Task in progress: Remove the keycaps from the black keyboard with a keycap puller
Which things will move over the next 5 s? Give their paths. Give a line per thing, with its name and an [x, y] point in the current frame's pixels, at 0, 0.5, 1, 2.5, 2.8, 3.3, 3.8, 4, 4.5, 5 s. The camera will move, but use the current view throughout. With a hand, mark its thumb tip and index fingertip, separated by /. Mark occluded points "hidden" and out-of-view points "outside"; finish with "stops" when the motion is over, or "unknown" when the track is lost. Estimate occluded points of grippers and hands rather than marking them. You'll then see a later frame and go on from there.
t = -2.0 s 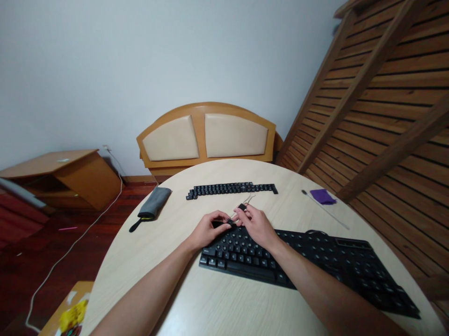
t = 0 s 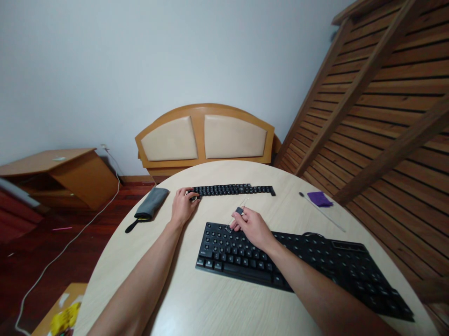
wire keycap puller with dark handle: [239, 211] [240, 210] [239, 211] [228, 235] [228, 230] [237, 213] [241, 207] stops
left hand: [199, 199]/[199, 196] [197, 199]/[198, 196] [196, 199]/[198, 196] [227, 230]/[229, 228] [225, 230]/[228, 228] [225, 224]/[229, 225] [230, 224]/[230, 219] [230, 224]/[230, 218] [231, 226]/[236, 223] [228, 221]/[233, 218]
right hand: [232, 213]/[234, 219] [233, 213]/[233, 219] [233, 214]/[233, 219] [225, 242]/[232, 248] [226, 236]/[233, 243] [232, 216]/[231, 222] [235, 211]/[233, 217] [235, 210]/[233, 215] [234, 211]/[234, 218] [235, 209]/[236, 217]

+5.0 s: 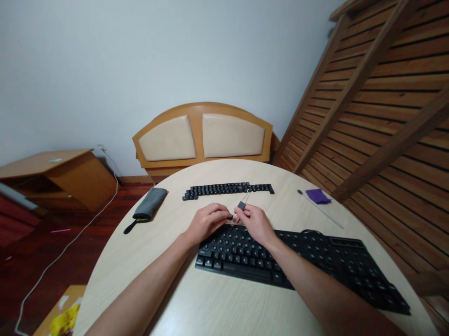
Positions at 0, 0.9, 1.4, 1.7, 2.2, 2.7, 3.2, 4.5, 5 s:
wire keycap puller with dark handle: [241, 206] [239, 208] [238, 208] [238, 209] [238, 209] [236, 212] [229, 219] [227, 225] [225, 234]
black keyboard: [293, 259] [293, 259] [293, 259] [293, 259] [293, 259] [293, 259] [292, 258] [282, 251] [282, 251]
black keycap: [229, 221] [200, 197] stops
left hand: [227, 220]/[232, 217] [201, 199]/[201, 196] [201, 199]/[202, 196] [200, 198]/[201, 196] [199, 199]/[201, 196] [219, 219]/[222, 214] [217, 237]/[223, 224] [212, 235]/[219, 226] [212, 235]/[218, 226]
right hand: [234, 208]/[235, 216] [232, 211]/[232, 218] [232, 212]/[232, 218] [231, 211]/[231, 219] [232, 213]/[232, 220] [231, 215]/[231, 222] [224, 222]/[228, 231] [222, 230]/[219, 233] [220, 238]/[220, 245]

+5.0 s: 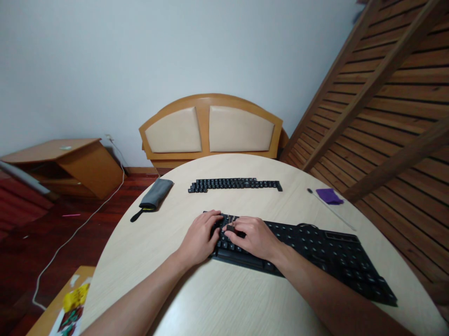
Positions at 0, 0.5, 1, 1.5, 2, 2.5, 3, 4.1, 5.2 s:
wire keycap puller with dark handle: [231, 229] [233, 221] [239, 210] [238, 211] stops
black keycap: hidden hidden [230, 228] [229, 228] [228, 229] [228, 230] [228, 231] [233, 228] [208, 190]
left hand: [218, 228]/[224, 221] [217, 229]/[224, 220] [225, 234]/[226, 227] [225, 232]/[227, 227] [224, 232]/[227, 228] [225, 232]/[228, 227] [225, 234]/[233, 228] [227, 235]/[233, 230] [209, 192]/[211, 189]
right hand: [226, 233]/[226, 239] [229, 225]/[235, 236] [233, 213]/[232, 224] [232, 215]/[229, 224] [230, 217]/[229, 227] [231, 217]/[228, 226] [230, 219]/[231, 229] stops

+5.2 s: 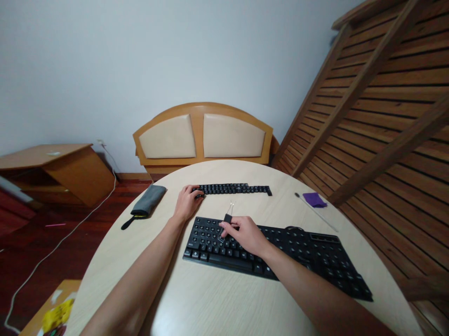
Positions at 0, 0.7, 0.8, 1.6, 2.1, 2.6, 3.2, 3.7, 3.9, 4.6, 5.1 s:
wire keycap puller with dark handle: [228, 218] [228, 219] [228, 219] [233, 215] [233, 224] [233, 223] [230, 225] [227, 232] [227, 232] [237, 218] [237, 220]
left hand: [202, 197]/[204, 194] [201, 198]/[204, 194] [200, 198]/[204, 194] [205, 200]/[207, 197] [213, 214]/[215, 208] [213, 216]/[215, 210] [220, 221]/[222, 219] [219, 232]/[223, 232] [219, 232]/[222, 233] [224, 236]/[225, 235] [227, 241]/[226, 237]
right hand: [221, 223]/[222, 236] [221, 223]/[221, 235] [221, 223]/[221, 236] [226, 219]/[227, 230] [226, 228]/[234, 241] [226, 228]/[232, 240] [225, 230]/[235, 243] [223, 238]/[231, 247] [223, 238]/[230, 246] [229, 224]/[227, 229] [230, 224]/[228, 234]

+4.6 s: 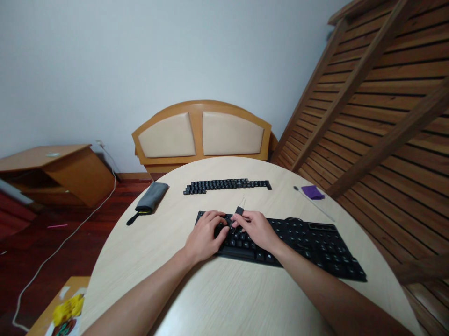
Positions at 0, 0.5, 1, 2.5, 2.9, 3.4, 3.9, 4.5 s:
black keycap: [232, 229] [231, 228] [231, 227] [234, 228] [216, 194] [210, 192] stops
left hand: [227, 228]/[228, 227] [230, 232]/[229, 229] [229, 230]/[228, 228] [231, 234]/[237, 229] [213, 197]/[215, 194] [208, 193]/[210, 191] stops

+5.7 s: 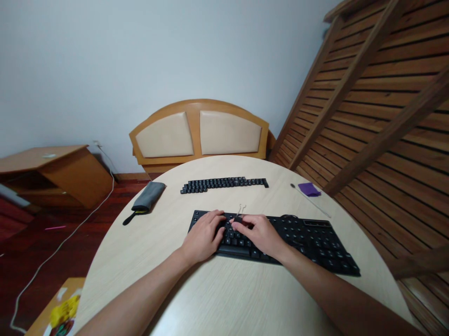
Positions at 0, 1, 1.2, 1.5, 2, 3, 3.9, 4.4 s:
wire keycap puller with dark handle: [238, 219] [241, 211] stops
black keycap: hidden [233, 229] [231, 227] [230, 228] [231, 231] [234, 231] [221, 204] [210, 188]
left hand: [223, 228]/[228, 221] [224, 228]/[227, 221] [228, 232]/[228, 223] [228, 231]/[228, 228] [227, 235]/[231, 229] [230, 237]/[238, 232] [218, 208]/[221, 204] [209, 190]/[212, 188]
right hand: [232, 224]/[230, 230] [236, 215]/[233, 226] [236, 215]/[233, 224] [235, 218]/[232, 225] stops

